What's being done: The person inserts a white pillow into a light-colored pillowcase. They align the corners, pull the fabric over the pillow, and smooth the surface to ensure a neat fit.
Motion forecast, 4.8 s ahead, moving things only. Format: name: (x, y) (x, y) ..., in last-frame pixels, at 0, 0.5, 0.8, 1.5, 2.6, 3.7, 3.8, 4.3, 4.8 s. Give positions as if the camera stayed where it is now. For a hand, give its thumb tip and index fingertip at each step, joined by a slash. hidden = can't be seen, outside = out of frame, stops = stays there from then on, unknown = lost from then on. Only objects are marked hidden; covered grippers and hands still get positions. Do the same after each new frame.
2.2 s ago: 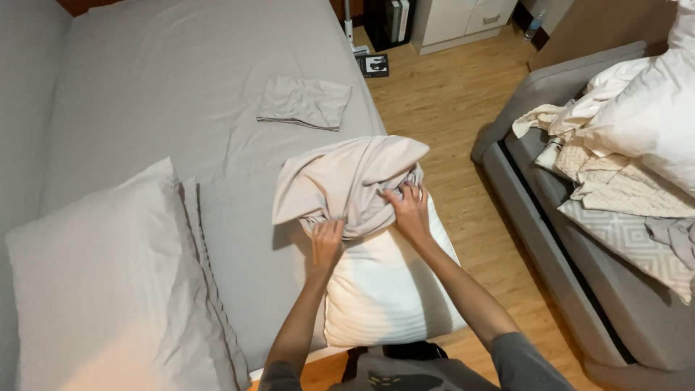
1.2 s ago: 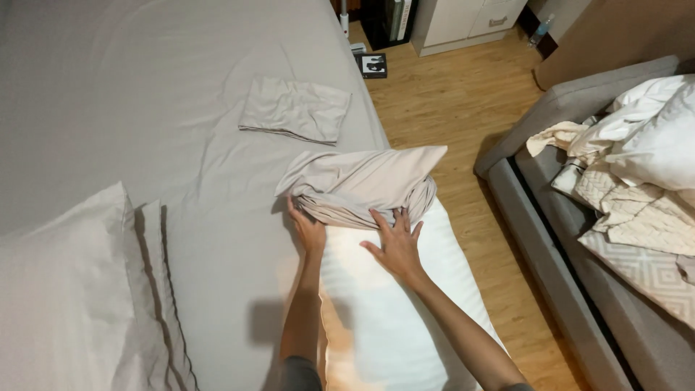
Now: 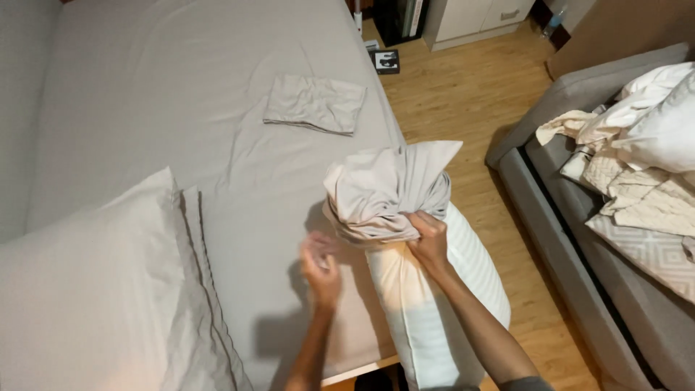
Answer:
white pillow: (429, 299) (420, 330) (416, 340) (372, 299) (364, 349) (379, 358) (378, 357) (382, 361) (386, 376)
light beige pillowcase: (386, 190) (429, 176) (434, 183) (371, 202) (381, 238) (380, 235) (379, 235) (380, 237) (374, 249)
left hand: (334, 254)/(315, 237) (354, 257)/(318, 213) (451, 293)/(428, 262) (353, 236)/(357, 220) (338, 282)/(341, 261) (393, 295)/(404, 270) (393, 295)/(402, 283) (388, 282)/(401, 271) (407, 308)/(419, 289)
right hand: (398, 220)/(398, 218) (462, 233)/(478, 219) (456, 228)/(481, 200) (404, 232)/(398, 221) (401, 316)/(395, 285) (413, 287)/(412, 258) (424, 277)/(421, 260) (412, 268)/(431, 247) (425, 249)/(443, 234)

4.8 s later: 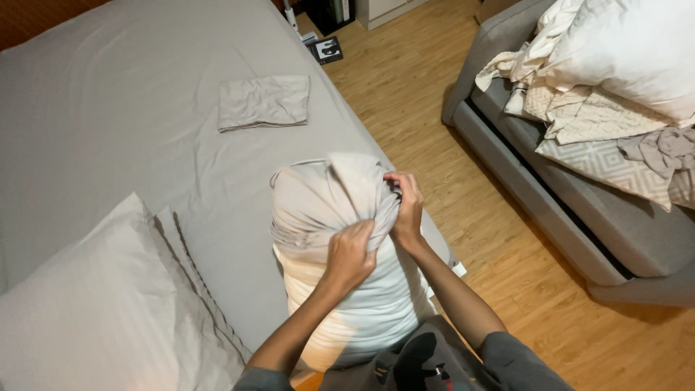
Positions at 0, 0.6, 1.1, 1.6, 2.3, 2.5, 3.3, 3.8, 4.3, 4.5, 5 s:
white pillow: (364, 304) (368, 310) (358, 289) (355, 299) (356, 293) (357, 297) (352, 307) (356, 305) (364, 285) (358, 294) (357, 280)
light beige pillowcase: (331, 204) (329, 206) (331, 199) (337, 196) (339, 198) (344, 200) (353, 200) (361, 195) (347, 167) (320, 195) (309, 206)
left hand: (370, 247)/(377, 228) (374, 251)/(377, 238) (338, 218)/(339, 225) (369, 208)/(366, 215) (331, 256)/(330, 229) (333, 252)/(340, 230) (298, 237)/(300, 234) (311, 233)/(305, 226) (329, 249)/(317, 225) (320, 257)/(323, 242) (306, 271)/(297, 262)
right hand: (374, 193)/(387, 177) (375, 198)/(386, 203) (385, 205)/(382, 200) (365, 237)/(392, 205) (378, 219)/(370, 197) (352, 241)/(359, 223) (352, 255)/(341, 245) (344, 260)/(343, 220) (353, 192)/(354, 191) (343, 236)/(339, 228) (404, 211)/(402, 210)

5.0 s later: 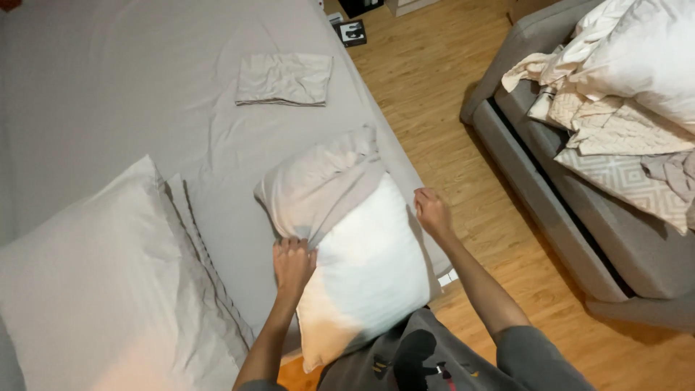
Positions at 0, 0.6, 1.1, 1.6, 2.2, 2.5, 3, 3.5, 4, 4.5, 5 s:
white pillow: (364, 266) (375, 282) (375, 292) (377, 280) (375, 216) (366, 223) (365, 260) (363, 276) (365, 292) (377, 281) (412, 265)
light beige pillowcase: (323, 187) (331, 191) (333, 193) (333, 184) (280, 160) (278, 159) (286, 178) (292, 191) (291, 213) (283, 229) (303, 184)
left hand: (314, 251)/(305, 242) (364, 258)/(351, 243) (378, 261)/(373, 248) (365, 218)/(367, 197) (308, 235)/(304, 229) (295, 219)/(281, 214) (316, 236)/(313, 221) (327, 259)/(329, 251) (325, 277)/(327, 262) (350, 279)/(343, 269) (342, 231)/(331, 220)
right hand: (418, 202)/(416, 201) (402, 209)/(397, 204) (399, 238)/(393, 219) (386, 198)/(379, 194) (331, 231)/(325, 211) (319, 245)/(317, 218) (335, 206)/(328, 183) (343, 195)/(339, 192) (347, 233)/(344, 232) (365, 228)/(376, 203) (356, 234)/(361, 243)

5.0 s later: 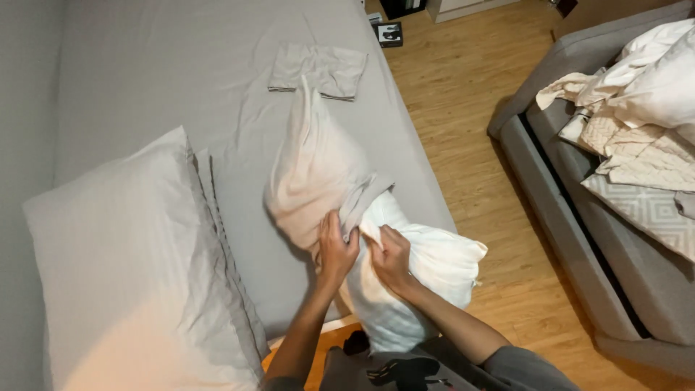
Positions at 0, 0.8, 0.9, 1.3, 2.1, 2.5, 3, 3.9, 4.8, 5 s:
white pillow: (418, 272) (422, 277) (423, 275) (415, 272) (412, 300) (432, 291) (421, 258) (382, 257) (417, 206) (400, 207)
light beige pillowcase: (320, 179) (354, 192) (355, 189) (355, 185) (373, 194) (375, 194) (368, 152) (362, 158) (338, 118) (314, 151)
left hand: (353, 230)/(344, 218) (391, 267)/(392, 254) (399, 271)/(396, 251) (375, 250)/(377, 234) (340, 278)/(346, 260) (356, 293)/(352, 272) (335, 222)/(333, 225) (358, 238)/(355, 234) (357, 231)/(352, 216) (343, 257)/(334, 247)
right hand: (366, 235)/(370, 243) (427, 206)/(424, 197) (423, 207)/(422, 198) (440, 216)/(427, 205) (388, 280)/(396, 251) (390, 271)/(375, 253) (366, 196)/(368, 204) (423, 196)/(422, 193) (355, 211)/(348, 196) (333, 245)/(329, 228)

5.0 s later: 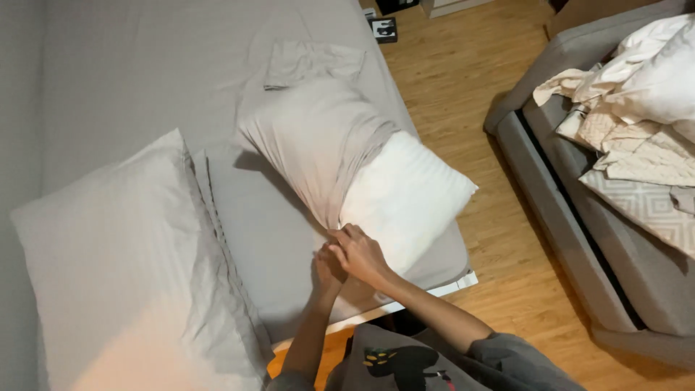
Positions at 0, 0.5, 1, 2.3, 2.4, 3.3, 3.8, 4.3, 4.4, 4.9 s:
white pillow: (404, 198) (406, 198) (402, 202) (422, 230) (430, 229) (424, 228) (427, 240) (445, 220) (444, 224) (436, 229)
light beige pillowcase: (317, 141) (315, 148) (318, 155) (337, 176) (338, 177) (351, 166) (350, 174) (344, 186) (342, 187) (348, 185)
left hand: (346, 249)/(337, 239) (348, 214)/(328, 196) (357, 230)/(353, 220) (380, 237)/(375, 226) (396, 227)/(394, 217) (402, 213)/(401, 211) (387, 219)/(388, 223) (385, 276)/(388, 266) (376, 279)/(379, 268) (364, 267)/(344, 277)
right hand: (338, 236)/(334, 219) (372, 222)/(363, 203) (368, 187)/(355, 173) (403, 190)/(397, 190) (402, 190)/(396, 193) (444, 184)/(434, 174) (431, 222)/(423, 219) (407, 266)/(392, 255) (405, 267)/(388, 255) (394, 251)/(376, 245)

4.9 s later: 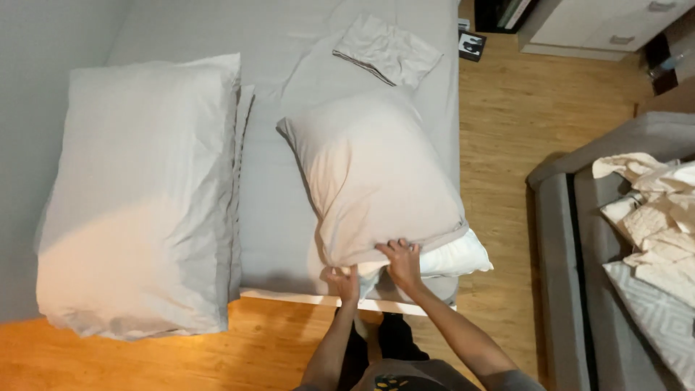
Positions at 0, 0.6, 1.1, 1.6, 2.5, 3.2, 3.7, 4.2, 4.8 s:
white pillow: (440, 257) (356, 169) (371, 256) (376, 262) (367, 200) (382, 216) stops
light beige pillowcase: (375, 179) (364, 101) (361, 165) (362, 164) (363, 188) (375, 206) (381, 208) (372, 199) (377, 212)
left hand: (355, 263)/(332, 264) (333, 188)/(310, 176) (363, 213)/(368, 209) (360, 225)/(364, 219) (311, 279)/(313, 284) (333, 306)/(335, 301) (323, 304)/(324, 301) (315, 337)/(309, 325) (427, 330)/(433, 312)
right hand: (390, 261)/(376, 247) (410, 183)/(424, 171) (420, 262)/(444, 246) (382, 221)/(376, 202) (434, 284)/(438, 263) (447, 302)/(443, 278) (457, 313)/(462, 297) (462, 352)/(466, 336) (448, 313)/(451, 303)

